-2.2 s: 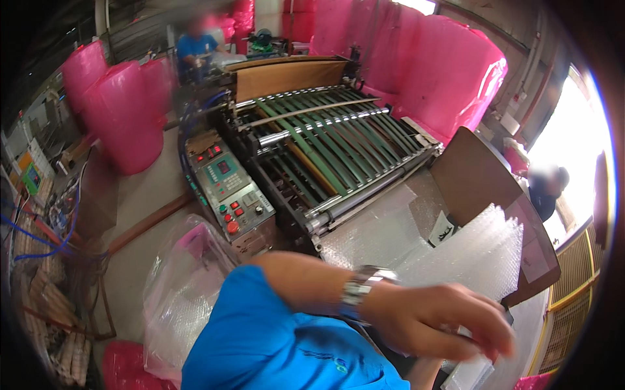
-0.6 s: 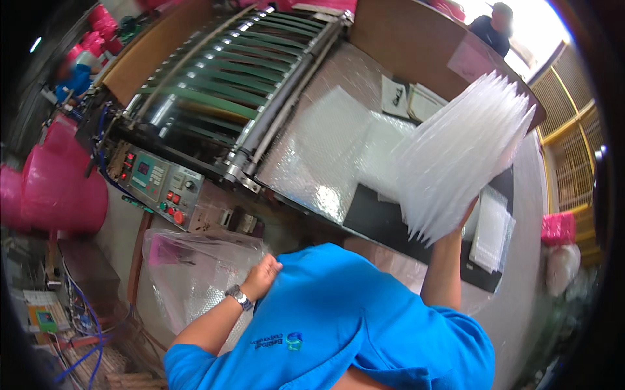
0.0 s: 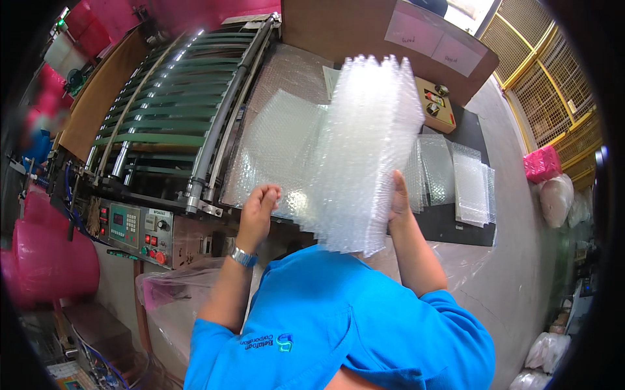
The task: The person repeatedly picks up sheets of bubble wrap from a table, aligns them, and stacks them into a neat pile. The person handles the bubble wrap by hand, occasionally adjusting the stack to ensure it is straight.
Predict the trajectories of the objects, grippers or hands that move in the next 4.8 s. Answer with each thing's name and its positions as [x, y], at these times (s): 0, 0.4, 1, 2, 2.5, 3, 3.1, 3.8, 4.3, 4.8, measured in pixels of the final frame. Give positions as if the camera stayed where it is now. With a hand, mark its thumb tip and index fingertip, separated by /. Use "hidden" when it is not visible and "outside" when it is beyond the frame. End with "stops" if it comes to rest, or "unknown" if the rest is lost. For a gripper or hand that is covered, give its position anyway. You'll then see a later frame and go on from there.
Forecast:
stack of bubble wrap sheets: [363, 156] [330, 159] [297, 172] [253, 182] [237, 187] [236, 183] [235, 183] [249, 192] [242, 189] [185, 211]
left hand: [272, 189]/[279, 190] [295, 171]/[275, 186] [233, 153]/[237, 174] [219, 213]/[217, 182] [216, 233]/[188, 205] [219, 237]/[196, 206] [217, 239]/[197, 207] [222, 246]/[210, 214] [209, 241]/[211, 207] [161, 245]/[176, 206]
right hand: [398, 173]/[372, 166] [367, 176]/[348, 166] [334, 185]/[333, 154] [291, 195]/[307, 141] [272, 117]/[273, 126] [323, 91]/[304, 113] [337, 70]/[320, 89] [274, 80]/[268, 78] [296, 57]/[290, 73] [336, 70]/[326, 87]

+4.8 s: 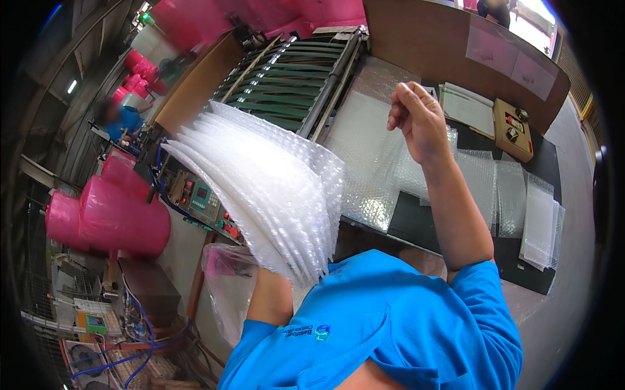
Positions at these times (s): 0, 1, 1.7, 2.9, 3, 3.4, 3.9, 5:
stack of bubble wrap sheets: [269, 190] [277, 183] [260, 179] [255, 179] [256, 180] [256, 182] [255, 184] [256, 190]
left hand: [240, 213]/[262, 185] [236, 221]/[255, 189] [227, 226]/[239, 191] [226, 240]/[229, 211] [226, 241]/[227, 210] unknown
right hand: [404, 85]/[396, 99] [304, 119]/[324, 122] [326, 110]/[333, 113] [322, 139]/[330, 149] [343, 119]/[347, 139] [346, 139]/[345, 149] [375, 122]/[372, 142] [348, 152]/[350, 157]

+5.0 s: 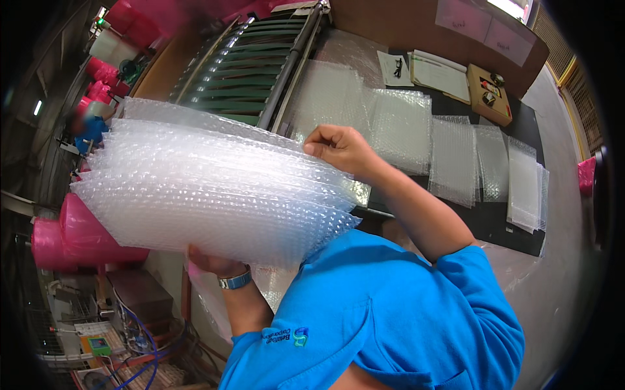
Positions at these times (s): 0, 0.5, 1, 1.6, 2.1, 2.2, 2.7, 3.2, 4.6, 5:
stack of bubble wrap sheets: [220, 185] [210, 188] [214, 186] [229, 178] [225, 178] [229, 176] [239, 175] [295, 133] [351, 133] [342, 135]
left hand: [195, 243]/[196, 211] [195, 251]/[188, 224] [200, 254]/[193, 227] [204, 245]/[206, 217] [203, 249]/[204, 215] [202, 246]/[209, 213] [207, 223]/[215, 196] [254, 178]/[256, 151] [313, 170]/[322, 143] [325, 177]/[309, 149]
right hand: [314, 129]/[317, 135] [303, 153]/[306, 160] [295, 164]/[290, 164] [312, 129]/[310, 133] [323, 110]/[324, 127] [304, 126]/[308, 137] [329, 130]/[331, 144] [383, 134]/[383, 142] [402, 88]/[402, 95] [483, 203]/[471, 207]

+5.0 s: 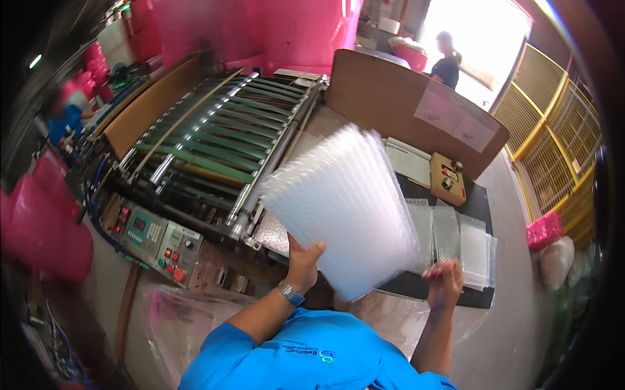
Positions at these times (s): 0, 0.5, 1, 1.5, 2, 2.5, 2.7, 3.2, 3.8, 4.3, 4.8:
stack of bubble wrap sheets: [342, 210] [387, 246] [468, 269] [408, 304] [414, 293] [409, 299] [414, 297] [400, 300] [384, 288] [366, 280] [364, 283]
left hand: [323, 244]/[307, 217] [377, 298]/[378, 288] [351, 303]/[351, 291] [392, 305]/[385, 272] [386, 274]/[388, 266] [388, 307]/[383, 314] [363, 284]/[371, 298] [370, 266]/[369, 274] [351, 220]/[351, 227] [340, 229]/[339, 231] [315, 216]/[323, 224]
right hand: [449, 264]/[439, 269] [412, 308]/[387, 285] [484, 314]/[478, 290] [447, 310]/[435, 293] [431, 318]/[430, 297] [433, 315]/[408, 303] [438, 317]/[412, 302] [425, 325]/[413, 304] [418, 317]/[408, 303] [401, 309]/[392, 287] [396, 312]/[392, 289]

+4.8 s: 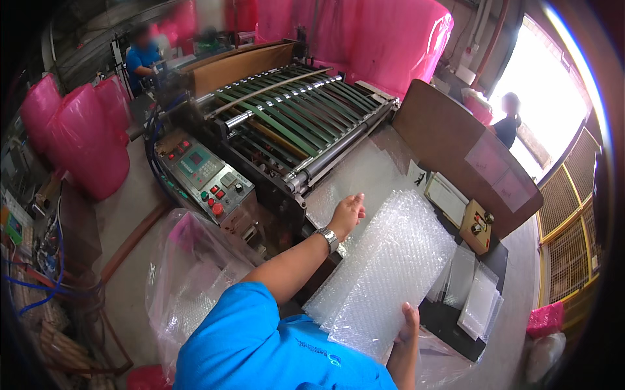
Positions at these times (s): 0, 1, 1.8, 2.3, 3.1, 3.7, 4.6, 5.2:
stack of bubble wrap sheets: [383, 273] [391, 268] [380, 268] [371, 275] [373, 240] [415, 260] [432, 287] [432, 283]
left hand: [363, 196]/[367, 207] [366, 282]/[358, 246] [345, 258]/[362, 270] [352, 262]/[369, 275] [358, 245]/[378, 263] [404, 261]/[413, 277] [416, 266]/[417, 285] [420, 261]/[419, 283]
right hand: [404, 307]/[404, 290] [417, 290]/[419, 288] [426, 279]/[421, 283] [460, 270]/[452, 276] [477, 269]/[470, 269] [476, 327]/[471, 326] [495, 257]/[494, 271] [485, 231]/[486, 245]

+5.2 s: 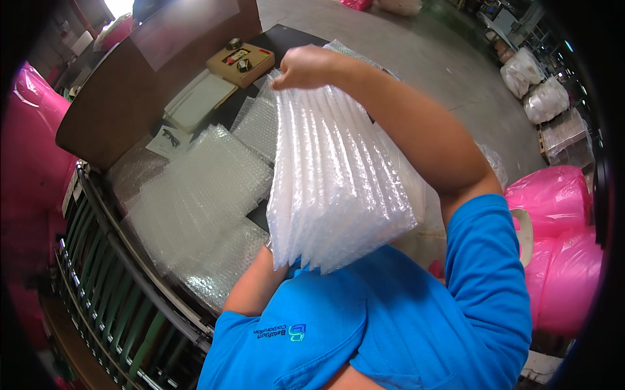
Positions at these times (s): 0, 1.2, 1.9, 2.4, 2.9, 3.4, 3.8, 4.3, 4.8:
stack of bubble wrap sheets: [330, 175] [325, 177] [422, 156] [401, 160] [405, 192] hidden hidden hidden hidden
large clear plastic bag: [412, 185] [412, 185] [385, 215] [439, 167] [412, 174] [376, 157] stops
loose pile of bubble wrap sheets: [213, 180] [213, 180] [213, 180] [213, 180] [213, 180] [213, 180] [219, 173] [227, 164] [234, 157]
left hand: [294, 186]/[319, 183] [315, 194]/[331, 190] [407, 163]/[407, 171] [395, 172]/[377, 176] [404, 220]/[394, 216] [219, 212]/[201, 210] [211, 212]/[188, 218] [198, 199]/[184, 214] [221, 199]/[203, 205]
right hand: [273, 78]/[292, 77] [388, 178]/[391, 168] [429, 256]/[430, 248] [494, 215]/[499, 208] [482, 202]/[485, 189] [304, 155]/[296, 145] [257, 170]/[259, 146] [272, 139]/[284, 124] [283, 135]/[283, 118]

